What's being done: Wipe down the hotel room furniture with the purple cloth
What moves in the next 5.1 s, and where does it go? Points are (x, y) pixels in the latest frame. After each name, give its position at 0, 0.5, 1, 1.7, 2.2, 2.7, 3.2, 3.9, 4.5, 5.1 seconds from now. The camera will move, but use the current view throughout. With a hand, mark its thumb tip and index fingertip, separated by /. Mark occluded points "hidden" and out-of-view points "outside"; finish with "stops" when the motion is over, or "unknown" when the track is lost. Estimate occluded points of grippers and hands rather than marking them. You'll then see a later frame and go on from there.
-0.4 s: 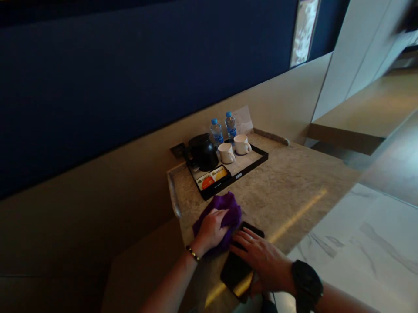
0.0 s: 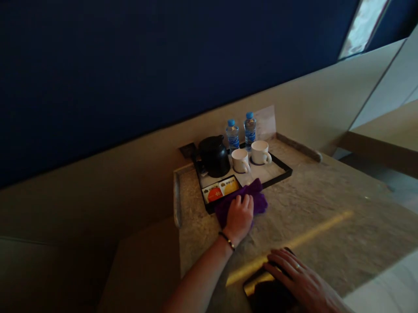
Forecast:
purple cloth: (243, 203) (222, 227) (199, 228) (198, 216) (196, 188) (197, 177) (210, 143) (187, 178) (197, 233) (264, 197)
black smartphone: (268, 289) (286, 242) stops
clear plastic wrapper: hidden hidden hidden hidden hidden (255, 173) (255, 173) (255, 173) (255, 173) (318, 116)
left hand: (248, 207)/(251, 196) (227, 227)/(226, 209) (206, 228)/(199, 212) (200, 202)/(200, 198) (199, 181)/(200, 179) (196, 169)/(196, 165) (215, 145)/(214, 135) (185, 166)/(182, 163) (208, 262)/(202, 228) (275, 188)/(281, 182)
right hand: outside/(265, 267) (280, 208)/(266, 201) (245, 191)/(233, 192) (225, 201)/(215, 186) stops

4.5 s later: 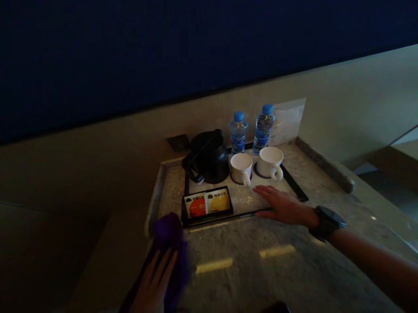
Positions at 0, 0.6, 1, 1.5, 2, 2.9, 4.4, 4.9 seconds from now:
purple cloth: (165, 256) (258, 237) (298, 235) outside (137, 249) (140, 202) (231, 135) (230, 128)
clear plastic wrapper: (251, 202) (402, 145) (317, 169) (249, 203) (259, 200) stops
left hand: (171, 295)/(170, 254) (277, 226)/(287, 218) (327, 224)/(330, 220) (140, 277)/(152, 246) (130, 249)/(141, 225) (143, 191)/(157, 176) (260, 140)/(258, 144) unknown
right hand: (258, 215)/(254, 193) (378, 158)/(357, 168) (337, 181)/(325, 183) (252, 201)/(251, 203) (229, 165)/(229, 151) (238, 126)/(253, 109) unknown

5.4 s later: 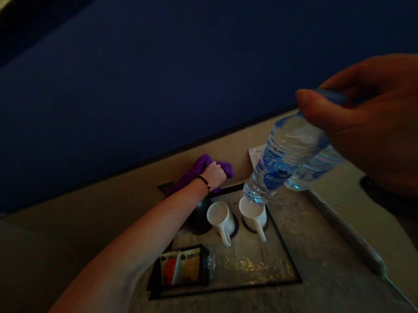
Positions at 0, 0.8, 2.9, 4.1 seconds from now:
purple cloth: (201, 172) (72, 257) outside outside
pair of blue-capped water bottles: (294, 152) (231, 173) (231, 180) (231, 180)
left hand: (218, 173)/(216, 180) (95, 209)/(124, 196) outside outside
right hand: (287, 90)/(302, 93) (216, 146)/(226, 147) (226, 218)/(223, 205) unknown

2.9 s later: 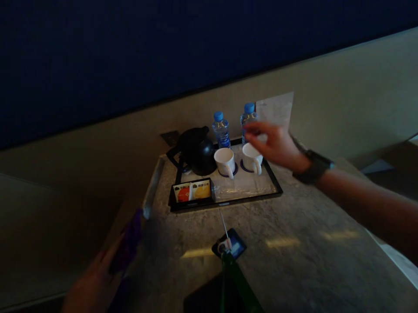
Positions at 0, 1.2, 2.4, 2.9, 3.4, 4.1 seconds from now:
purple cloth: (127, 248) (146, 261) (304, 215) (291, 181) (303, 200) (269, 152)
black smartphone: (212, 296) outside hidden hidden hidden hidden
white printed card: (276, 111) (276, 111) (276, 111) (276, 111) (276, 111) (377, 44)
left hand: (131, 252)/(131, 231) (166, 260)/(168, 240) (328, 204)/(326, 186) (313, 170)/(301, 160) (302, 206)/(311, 182) (272, 129)/(268, 134)
right hand: (245, 138)/(241, 132) outside/(215, 287) outside unknown

